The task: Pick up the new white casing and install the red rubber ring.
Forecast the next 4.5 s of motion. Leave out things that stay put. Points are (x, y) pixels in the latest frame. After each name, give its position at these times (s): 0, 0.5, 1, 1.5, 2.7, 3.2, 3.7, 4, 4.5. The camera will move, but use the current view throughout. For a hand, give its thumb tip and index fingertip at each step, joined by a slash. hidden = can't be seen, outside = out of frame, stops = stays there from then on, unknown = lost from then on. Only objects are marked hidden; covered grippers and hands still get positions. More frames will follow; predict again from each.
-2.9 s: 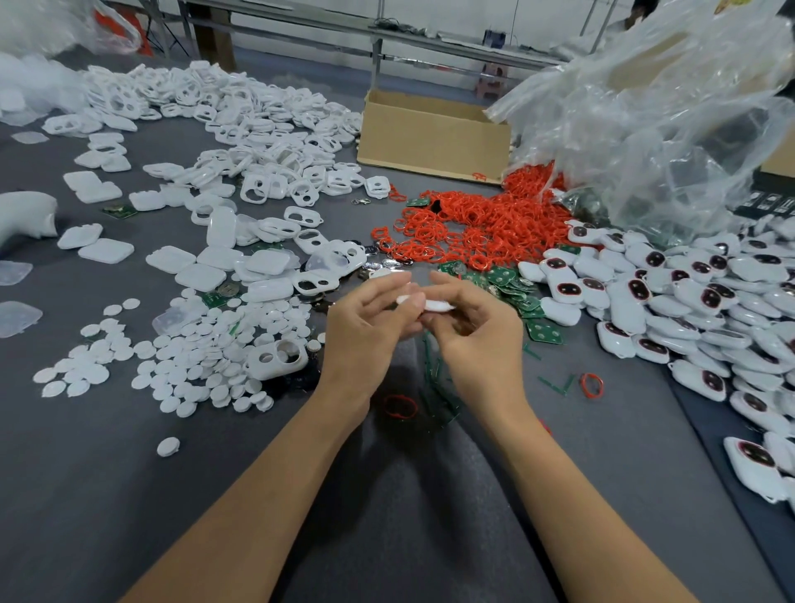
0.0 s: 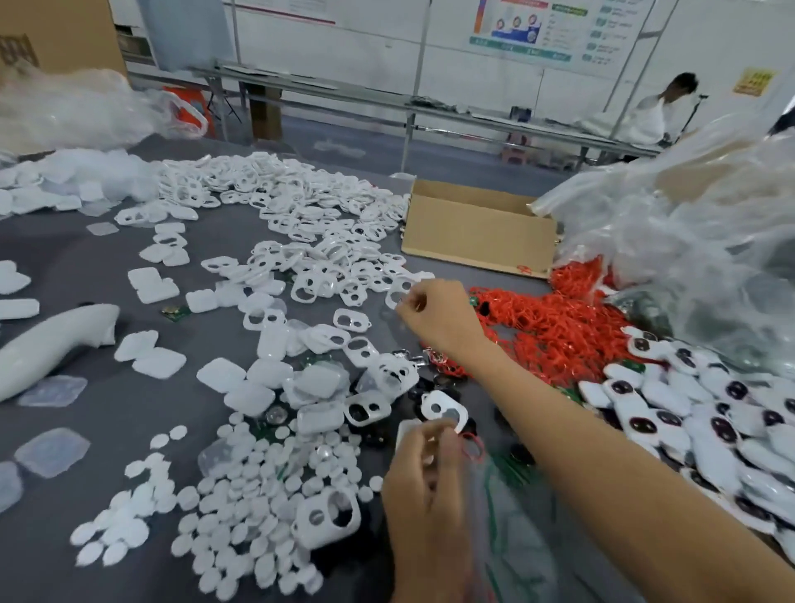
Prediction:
white front casing with two holes: hidden (435, 451) (456, 446) (467, 459) (478, 492) (478, 491) (489, 487) (494, 483) (500, 497)
red rubber ring: hidden hidden hidden hidden (495, 462) (501, 471) (491, 469) (501, 466) (509, 475)

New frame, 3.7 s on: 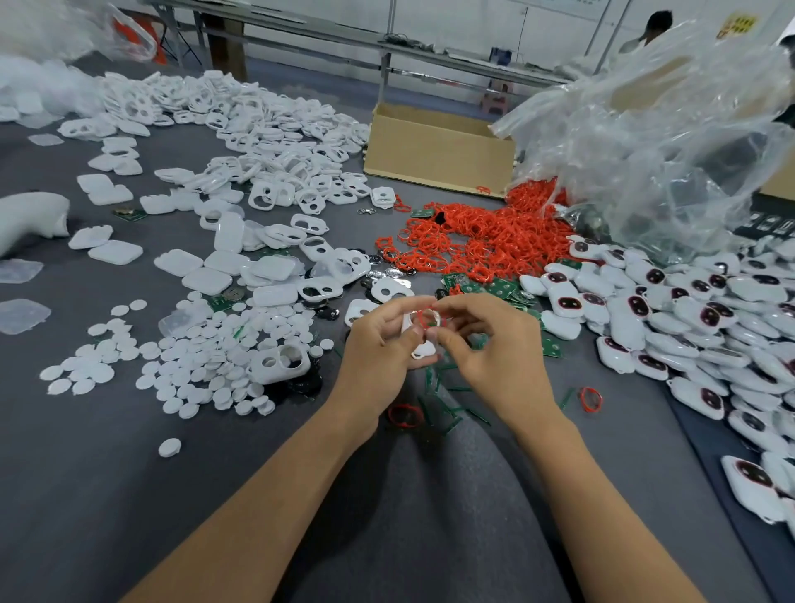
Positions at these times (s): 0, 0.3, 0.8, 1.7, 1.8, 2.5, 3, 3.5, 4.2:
white front casing with two holes: (421, 336) (427, 334) (430, 343) (422, 341) (422, 340) (423, 333) (416, 322) (399, 323) (401, 325)
red rubber ring: (424, 321) (433, 320) (439, 324) (423, 323) (424, 320) (422, 319) (409, 316) (397, 314) (400, 315)
left hand: (423, 324)/(438, 301) (427, 331)/(444, 310) (427, 319)/(445, 314) (417, 318)/(438, 314) (417, 317)/(439, 313) (424, 317)/(439, 306) (425, 334)/(423, 294) (391, 332)/(398, 307) (393, 329)/(402, 307)
right hand: (429, 328)/(429, 306) (438, 332)/(434, 309) (438, 339)/(439, 317) (425, 335)/(430, 331) (425, 330)/(427, 327) (433, 313)/(414, 311) (429, 300)/(413, 326) (445, 291)/(434, 283) (467, 284)/(441, 289)

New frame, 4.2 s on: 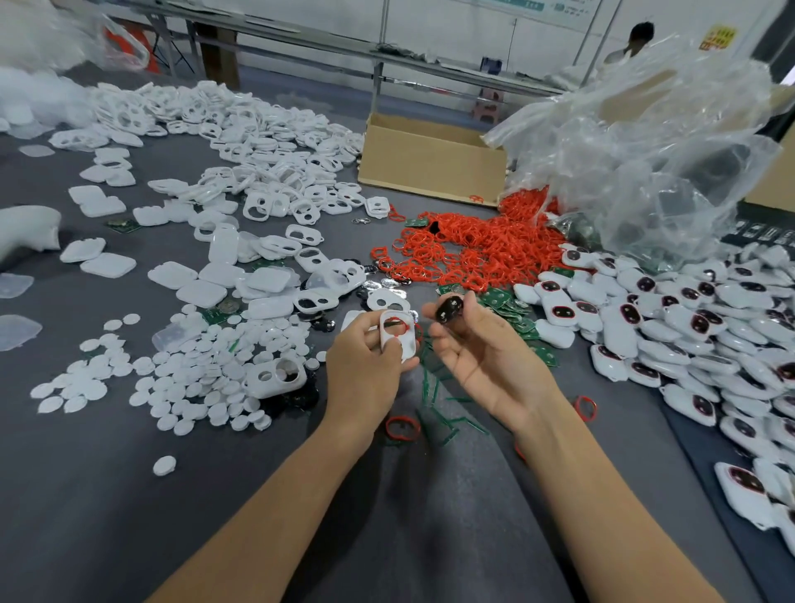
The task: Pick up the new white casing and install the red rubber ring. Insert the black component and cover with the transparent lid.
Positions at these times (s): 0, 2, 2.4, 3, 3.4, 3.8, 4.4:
white front casing with two holes: (397, 336) (423, 376) (421, 365) (418, 350) (404, 338) stops
black oval component: (448, 308) hidden hidden (408, 342) (395, 332) stops
left hand: (390, 340)/(398, 318) (403, 354)/(424, 355) unknown
right hand: (463, 296)/(437, 302) (376, 315)/(342, 317) (341, 336)/(312, 356) (334, 310)/(335, 305) (417, 342)/(420, 334) (414, 342)/(418, 338) (454, 325)/(436, 309)

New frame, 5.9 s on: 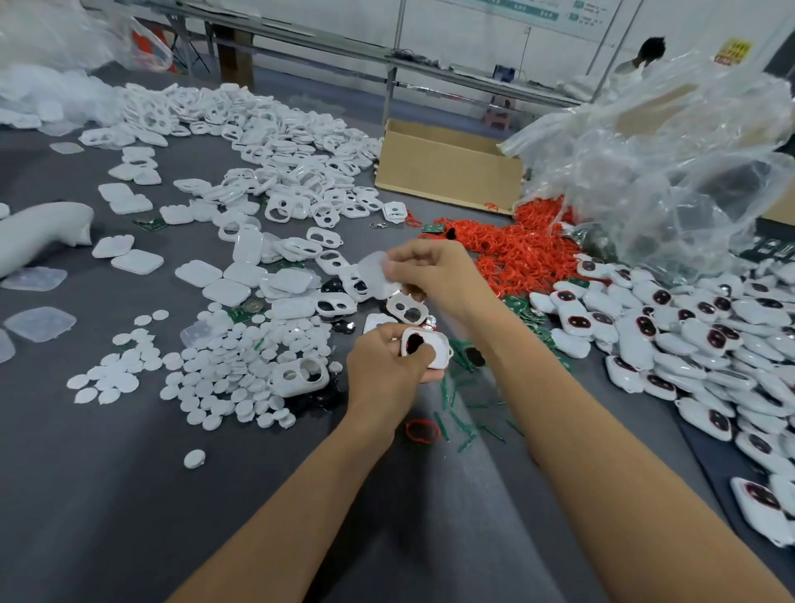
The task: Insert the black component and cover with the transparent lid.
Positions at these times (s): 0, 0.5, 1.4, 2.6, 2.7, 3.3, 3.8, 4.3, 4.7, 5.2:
transparent lid: (378, 274) (472, 334) (445, 339) (439, 345) (438, 346) (435, 343) (436, 342) (435, 346) (433, 347) (426, 340)
left hand: (424, 353)/(428, 338) (422, 351)/(428, 338) (425, 350)/(430, 337) (446, 373)/(435, 331) (447, 373)/(437, 332) (446, 369)/(436, 330) (449, 368)/(435, 331) (451, 373)/(440, 334) (446, 374)/(438, 333) (441, 361)/(436, 331)
right hand: (383, 268)/(382, 266) (465, 315)/(450, 316) (443, 335)/(455, 336) (457, 334)/(450, 325) (454, 335)/(447, 327) (446, 342)/(441, 328) (446, 343)/(447, 326) (444, 347)/(449, 332) (442, 346)/(448, 332) (447, 332)/(440, 314)

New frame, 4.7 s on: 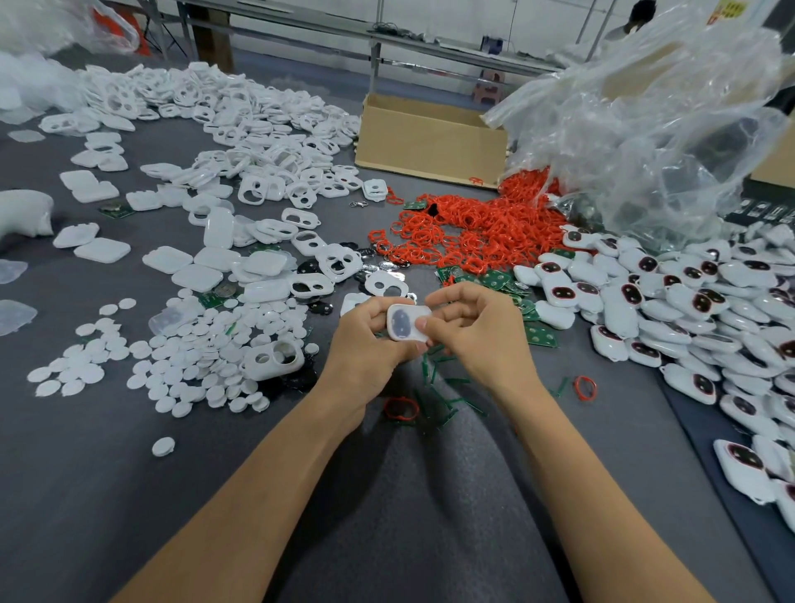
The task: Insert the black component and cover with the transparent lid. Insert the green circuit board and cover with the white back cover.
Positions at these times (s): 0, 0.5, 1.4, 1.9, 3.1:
green circuit board: hidden hidden (538, 329) (511, 299) (409, 322)
left hand: (425, 350)/(417, 309) (421, 337)/(414, 306) (424, 343)/(416, 307) (426, 344)/(415, 306) (413, 330)/(426, 317)
right hand: (420, 322)/(426, 307) (424, 307)/(417, 289) (534, 330)/(534, 314) (506, 304)/(502, 294) (423, 330)/(418, 314)

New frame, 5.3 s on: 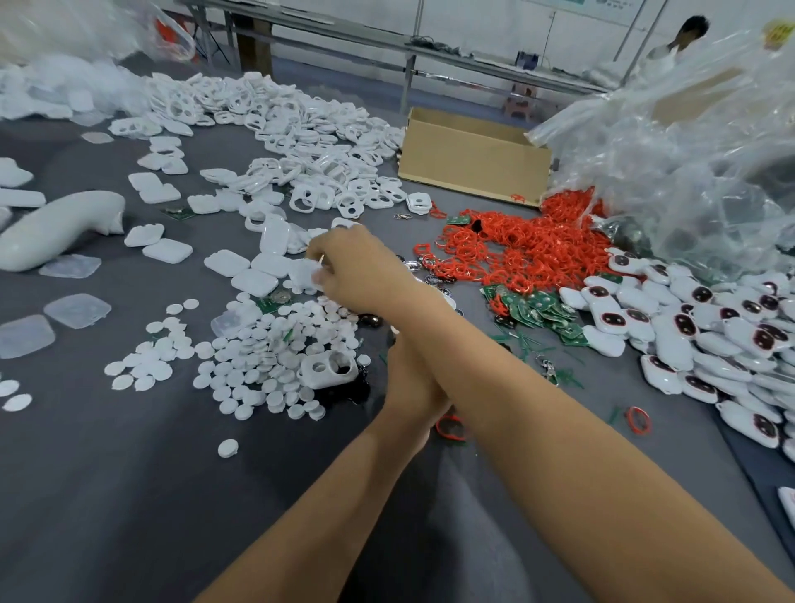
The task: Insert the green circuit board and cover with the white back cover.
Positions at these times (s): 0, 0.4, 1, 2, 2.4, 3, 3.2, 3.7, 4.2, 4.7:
white front casing with two holes: hidden hidden (464, 341) (459, 351) (462, 354) (464, 361) (463, 362) (469, 353) (473, 351) (475, 345)
white back cover: (307, 272) (433, 281) (489, 335) (474, 332) (468, 343) (466, 354) (465, 355) (470, 348) (474, 346) (476, 341)
right hand: (326, 267)/(311, 269) (429, 265)/(427, 257) (477, 343)/(471, 309) (474, 354)/(468, 311) (471, 365)/(462, 322) (468, 380)/(462, 335) (465, 376)/(462, 336) (469, 352)/(464, 338) (469, 348)/(469, 339) (478, 337)/(478, 335)

